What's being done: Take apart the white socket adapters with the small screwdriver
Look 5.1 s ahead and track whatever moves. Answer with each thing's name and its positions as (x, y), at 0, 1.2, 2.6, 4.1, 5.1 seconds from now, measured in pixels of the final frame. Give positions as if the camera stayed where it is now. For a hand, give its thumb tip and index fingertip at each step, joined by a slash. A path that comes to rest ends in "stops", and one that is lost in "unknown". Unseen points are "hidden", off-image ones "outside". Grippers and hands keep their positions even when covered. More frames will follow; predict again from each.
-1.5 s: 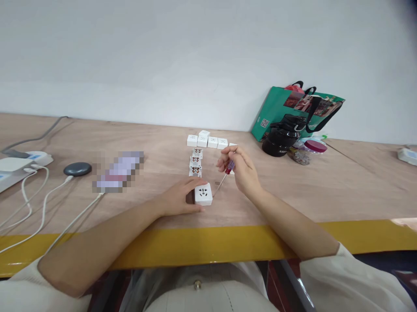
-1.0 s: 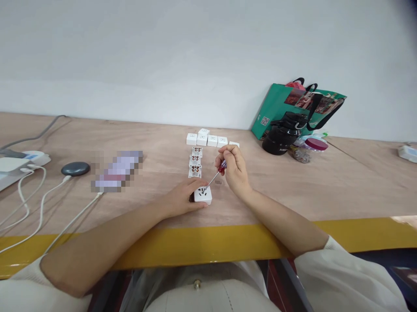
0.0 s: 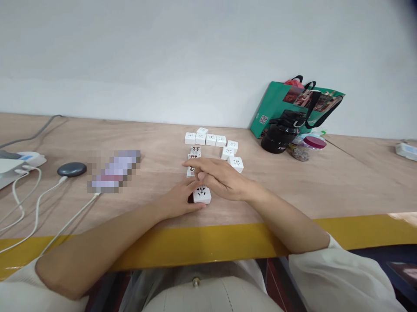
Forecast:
small red-handled screwdriver: hidden (206, 175) (205, 174) (204, 173) (243, 154)
white socket adapter: (202, 195) (202, 195) (202, 197) (202, 196) (167, 164)
left hand: (205, 204)/(207, 184) (204, 206)/(208, 183) (202, 207)/(211, 187) (203, 206)/(211, 187) (171, 169)/(170, 157)
right hand: (202, 175)/(183, 169) (205, 165)/(189, 154) (205, 173)/(188, 159) (204, 172)/(188, 155) (239, 164)/(235, 154)

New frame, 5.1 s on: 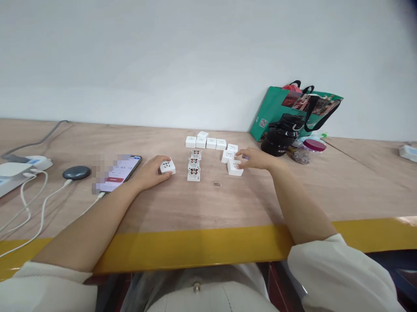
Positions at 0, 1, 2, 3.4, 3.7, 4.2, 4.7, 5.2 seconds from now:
small red-handled screwdriver: (242, 157) (228, 160) (238, 172) hidden (211, 181) (218, 163) (209, 171) (207, 173)
white socket adapter: (167, 167) (159, 161) stops
white socket cover: (235, 168) (216, 164) (200, 184) (201, 192) stops
socket base with exposed contacts: (194, 174) (199, 183) hidden hidden hidden hidden hidden hidden
left hand: (171, 172)/(170, 161) (197, 191)/(199, 179) (199, 194)/(203, 178) (202, 200)/(203, 186) (201, 199)/(205, 184) (203, 205)/(205, 185) stops
right hand: (238, 166)/(235, 157) (220, 168)/(215, 158) (237, 181)/(240, 178) (201, 188)/(195, 189) (205, 185)/(203, 192) (217, 142)/(218, 157) (206, 153)/(209, 165) (202, 167)/(204, 175)

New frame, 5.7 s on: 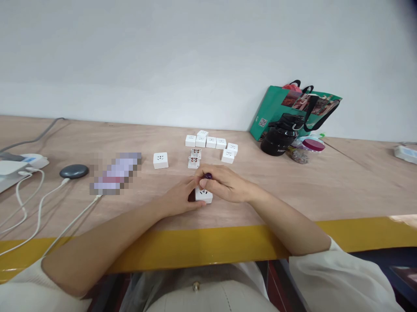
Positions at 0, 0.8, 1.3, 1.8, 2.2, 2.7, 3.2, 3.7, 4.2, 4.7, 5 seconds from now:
right hand: (201, 182)/(201, 188) (202, 164)/(198, 165) (204, 168)/(190, 159) (201, 167)/(193, 157) (204, 171)/(189, 160) (205, 170)/(190, 159) (204, 169)/(191, 158) (203, 169)/(190, 157) (205, 169)/(190, 157) stops

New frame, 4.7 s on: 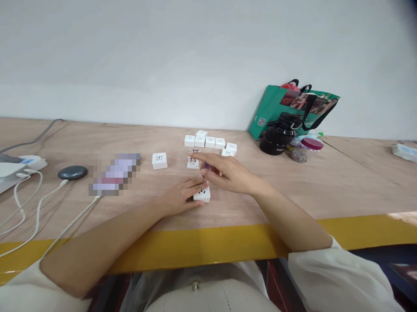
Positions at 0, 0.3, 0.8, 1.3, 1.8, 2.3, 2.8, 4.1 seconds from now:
small red-handled screwdriver: (206, 172) (206, 172) (217, 152) hidden hidden hidden hidden hidden
white socket cover: (202, 192) (202, 192) (192, 187) (163, 170) (157, 167) stops
white socket cover: (228, 154) (228, 154) (228, 154) (228, 154) (228, 154) (214, 165) (213, 164) (196, 182)
socket base with exposed contacts: (193, 163) (193, 163) (193, 163) (193, 163) (197, 181) (197, 185) (197, 187) hidden
left hand: (203, 203)/(211, 185) (203, 203)/(211, 185) (194, 194)/(199, 180) (160, 174)/(168, 166) (196, 193)/(199, 176) (194, 192)/(200, 181) (195, 193)/(200, 180) (195, 196)/(192, 169)
right hand: (205, 171)/(189, 157) (204, 172)/(190, 158) (219, 154)/(208, 150) (198, 171)/(196, 160) (206, 165)/(206, 157) (209, 171)/(211, 163) (209, 168)/(211, 159) (196, 192)/(188, 175)

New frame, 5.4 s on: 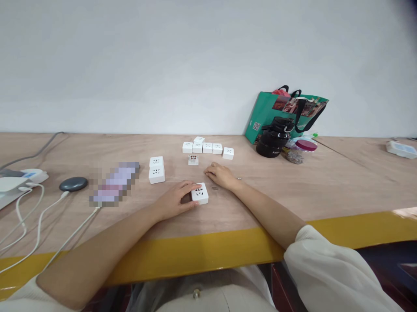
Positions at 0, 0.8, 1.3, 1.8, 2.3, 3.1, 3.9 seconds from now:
small red-handled screwdriver: hidden (206, 180) (206, 184) (207, 184) (204, 188) (209, 173) (206, 179)
right hand: (208, 174)/(204, 174) (198, 185)/(199, 187) (197, 189)/(197, 191) (203, 191)/(201, 191) (200, 193)/(198, 196) (207, 160)/(206, 164) (203, 172)/(195, 171)

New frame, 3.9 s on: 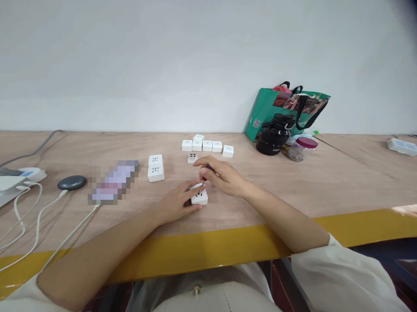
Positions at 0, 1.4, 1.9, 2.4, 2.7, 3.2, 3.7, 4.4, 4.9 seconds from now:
right hand: (202, 170)/(194, 169) (200, 177)/(188, 178) (204, 172)/(186, 161) stops

